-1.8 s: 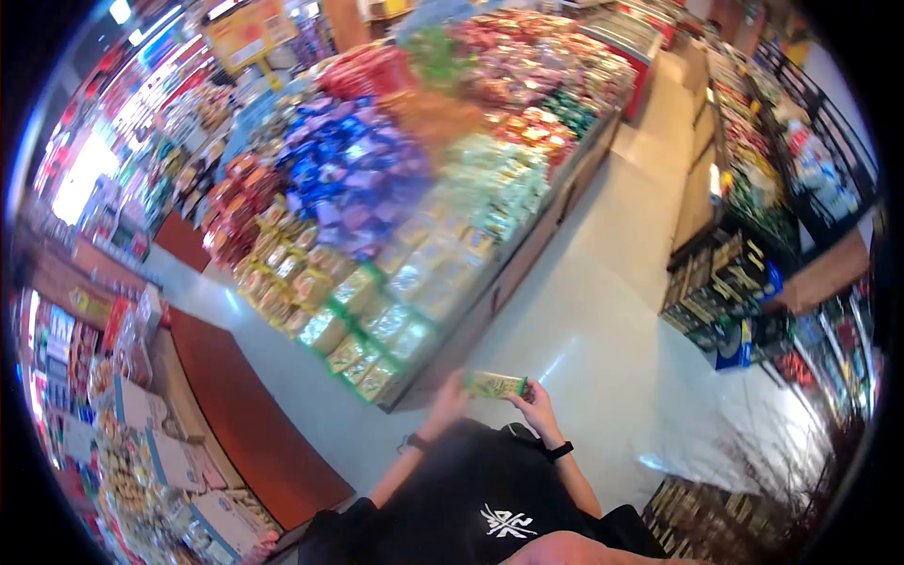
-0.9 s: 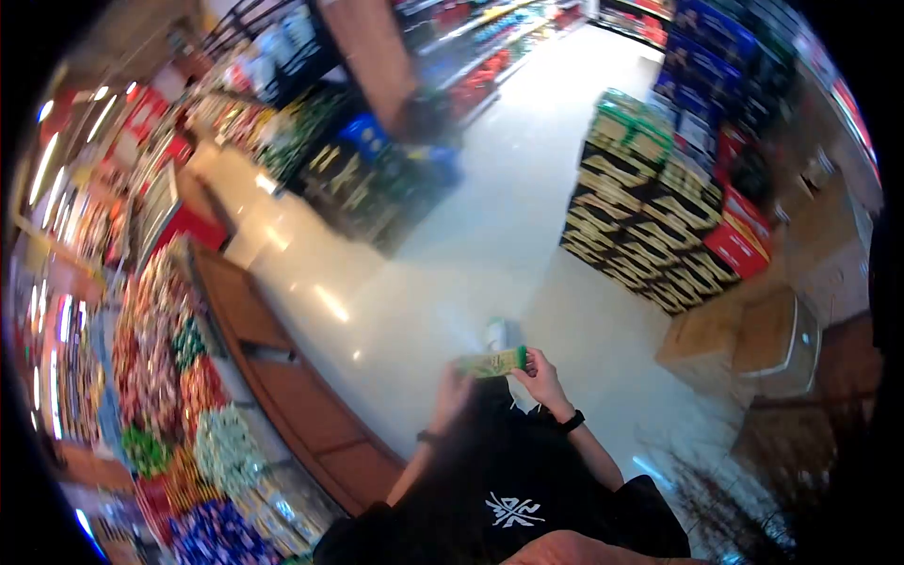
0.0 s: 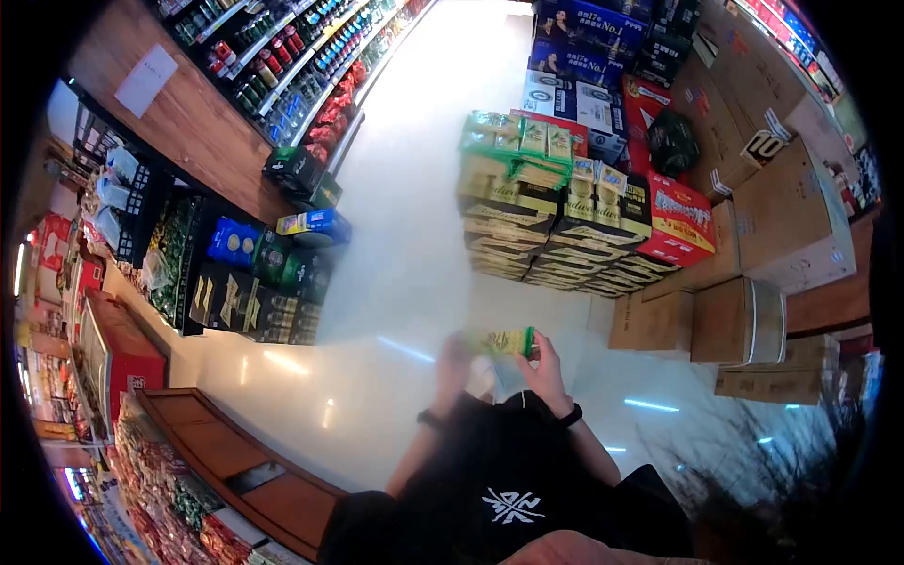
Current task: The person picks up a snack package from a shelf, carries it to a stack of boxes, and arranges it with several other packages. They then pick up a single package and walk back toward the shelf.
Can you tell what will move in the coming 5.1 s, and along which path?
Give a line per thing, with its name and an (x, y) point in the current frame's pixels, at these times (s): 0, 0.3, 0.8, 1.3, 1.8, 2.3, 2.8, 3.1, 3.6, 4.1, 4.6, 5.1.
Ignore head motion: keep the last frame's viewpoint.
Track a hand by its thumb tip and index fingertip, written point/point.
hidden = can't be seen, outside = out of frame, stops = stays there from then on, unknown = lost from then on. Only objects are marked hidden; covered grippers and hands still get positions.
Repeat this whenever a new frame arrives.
green and yellow cracker package: (500, 342) (507, 303) (520, 221) (552, 156) (550, 137) (550, 135) (546, 135) (541, 134) (541, 134) (541, 134) hidden hidden
left hand: (469, 347)/(462, 333) (480, 308)/(473, 292) (492, 226)/(485, 212) (535, 152)/(523, 136) (541, 143)/(523, 117) (543, 152)/(524, 125) (538, 151)/(524, 124) (543, 146)/(527, 122) (531, 186)/(532, 183) (514, 300)/(508, 296) (518, 431)/(507, 426) (510, 487)/(498, 485)
right hand: (518, 357)/(533, 329) (526, 317)/(542, 286) (542, 226)/(560, 193) (571, 160)/(578, 136) (566, 142)/(571, 122) (564, 139)/(569, 120) (561, 140)/(564, 116) (570, 143)/(580, 113) (562, 197)/(559, 193) (521, 300)/(516, 297) (524, 442)/(512, 441) (519, 490)/(504, 495)

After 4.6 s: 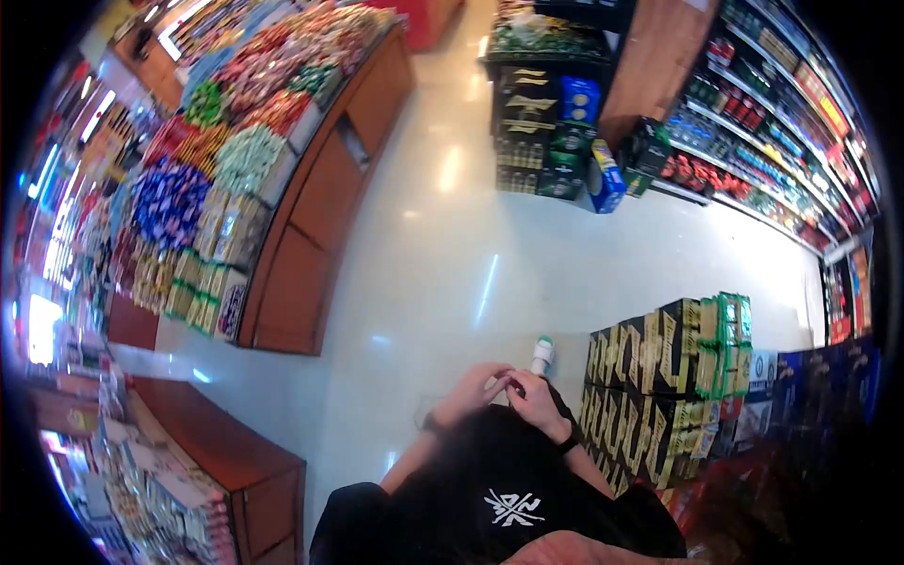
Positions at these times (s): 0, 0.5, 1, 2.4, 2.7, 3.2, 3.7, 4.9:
green and yellow cracker package: hidden hidden (207, 317) (207, 317) (207, 317) (207, 323) (200, 314) (333, 366)
left hand: (507, 382)/(510, 371) (436, 383)/(437, 371) (362, 357)/(359, 348) (197, 328)/(195, 328) (187, 328)/(182, 331) (192, 324)/(194, 326) (181, 320)/(187, 319) (301, 355)/(313, 354)
right hand: (506, 387)/(504, 376) (439, 391)/(432, 377) (356, 356)/(351, 349) (212, 315)/(211, 310) (191, 312)/(189, 298) (181, 310)/(185, 300) (192, 305)/(194, 293) (318, 375)/(330, 367)

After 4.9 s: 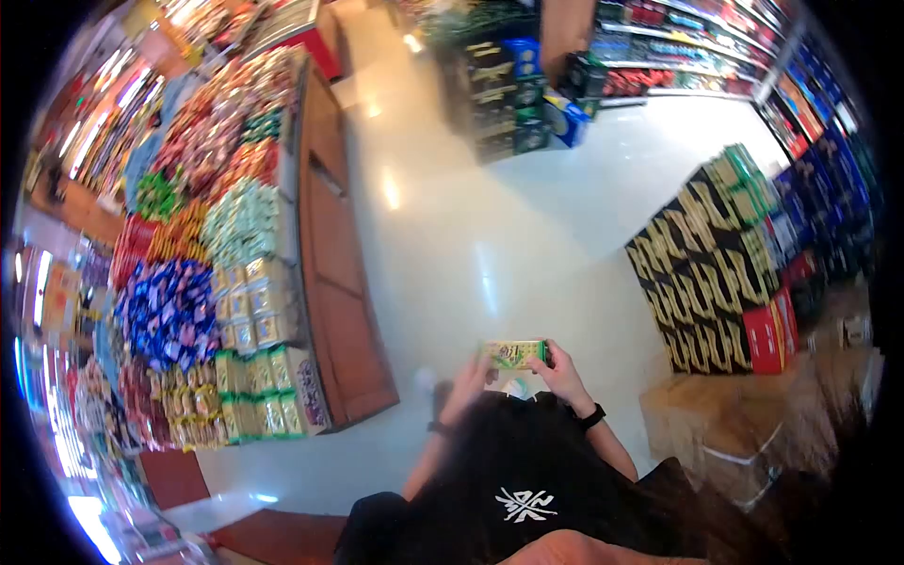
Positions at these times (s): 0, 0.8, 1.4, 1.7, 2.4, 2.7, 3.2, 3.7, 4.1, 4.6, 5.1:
green and yellow cracker package: (514, 355) (632, 334) (676, 264) (678, 245) (715, 181) (726, 177) stops
left hand: (489, 358)/(492, 354) (634, 313)/(629, 313) (681, 246)/(677, 238) (677, 225)/(678, 216) (714, 160)/(711, 157) (725, 154)/(723, 150) (728, 151)/(728, 147) (730, 151)/(730, 145) (732, 151)/(732, 146) (731, 152)/(730, 146) (727, 152)/(725, 140)
right hand: (529, 360)/(531, 346) (660, 339)/(663, 332) (699, 267)/(703, 264) (704, 248)/(708, 246) (741, 181)/(743, 181) (748, 179)/(751, 180) (746, 175)/(752, 177) stops

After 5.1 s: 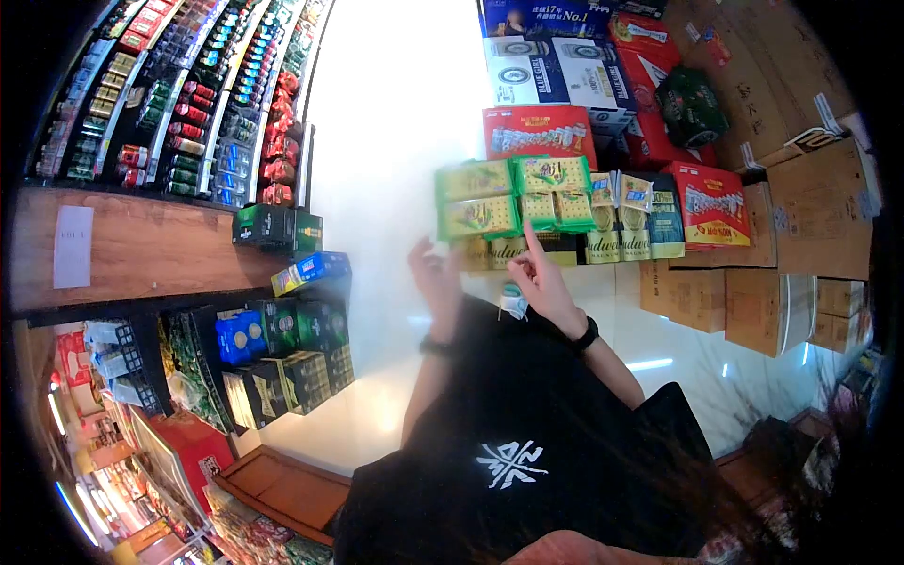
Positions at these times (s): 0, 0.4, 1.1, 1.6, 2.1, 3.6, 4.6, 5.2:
left hand: (452, 252)/(426, 238) (463, 295)/(458, 290) (447, 459)/(442, 453) (503, 536)/(496, 534) (511, 560)/(506, 556) outside outside outside
right hand: (512, 268)/(528, 222) (511, 297)/(506, 293) (469, 460)/(460, 463) (519, 536)/(516, 536) (523, 557)/(524, 556) outside outside outside

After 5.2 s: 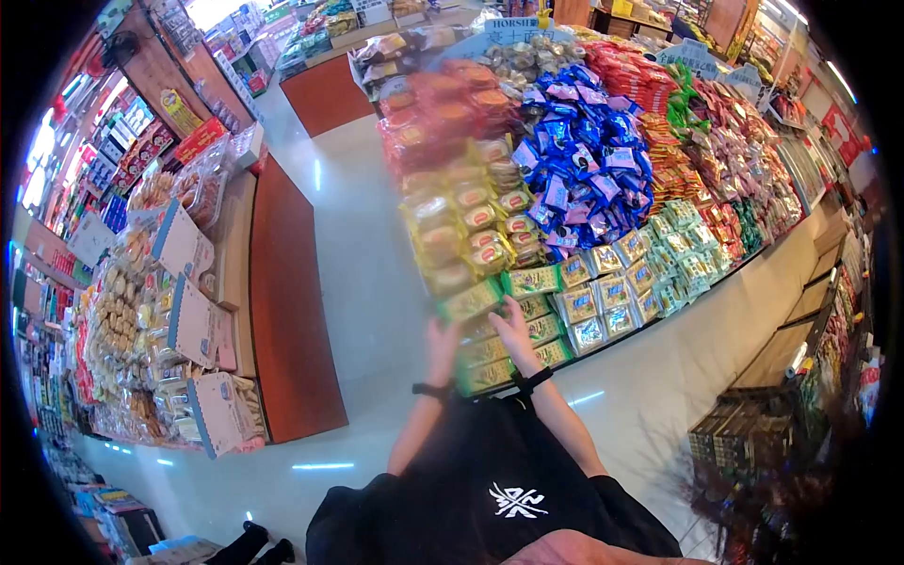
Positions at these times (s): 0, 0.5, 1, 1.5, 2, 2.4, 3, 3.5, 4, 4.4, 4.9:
green and yellow cracker package: (472, 301) (471, 302) (468, 313) (474, 352) (527, 398) (591, 501) outside outside outside outside hidden
left hand: (455, 319)/(445, 315) (459, 316)/(457, 312) (452, 329)/(453, 322) (460, 364)/(460, 353) (504, 392)/(505, 383) (578, 481)/(577, 484) outside outside outside outside outside
right hand: (489, 315)/(505, 294) (490, 312)/(501, 295) (486, 320)/(495, 305) (491, 349)/(502, 339) (540, 405)/(546, 395) (594, 511)/(596, 504) outside outside outside outside unknown

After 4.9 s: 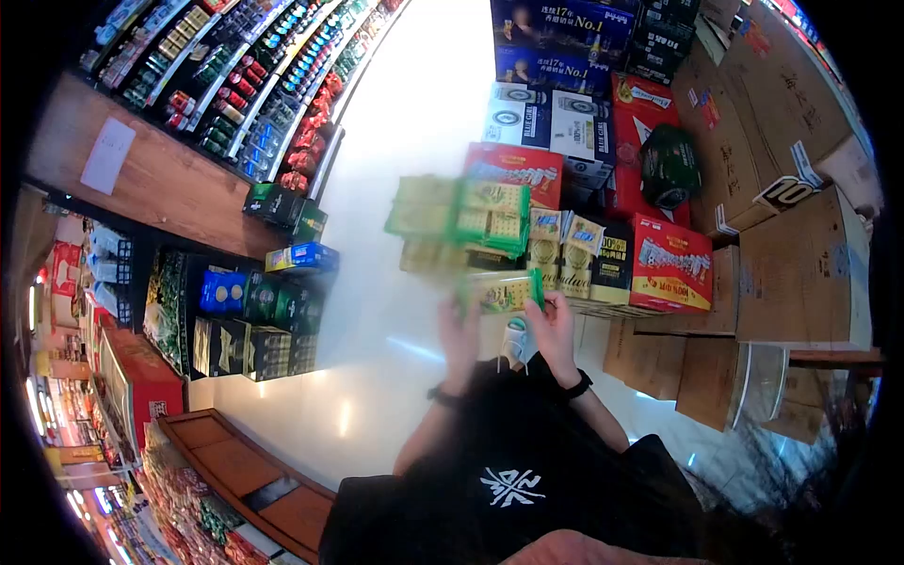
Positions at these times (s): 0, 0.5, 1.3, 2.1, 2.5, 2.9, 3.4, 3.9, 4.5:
green and yellow cracker package: (501, 292) (497, 238) (494, 239) (494, 245) (449, 225) (407, 209) (407, 209) (406, 201) (405, 201)
left hand: (472, 303)/(458, 290) (474, 258)/(452, 242) (474, 261)/(454, 243) (466, 260)/(447, 237) (419, 246)/(404, 230) (397, 245)/(388, 235) (394, 242)/(392, 231) (396, 233)/(391, 223) (394, 232)/(386, 223)
right hand: (531, 301)/(535, 297) (523, 245)/(530, 242) (521, 241)/(527, 236) (520, 249)/(531, 239) (476, 226)/(486, 207) (397, 236)/(427, 197) (400, 241)/(425, 196) (403, 232)/(423, 195) (406, 234)/(428, 200)

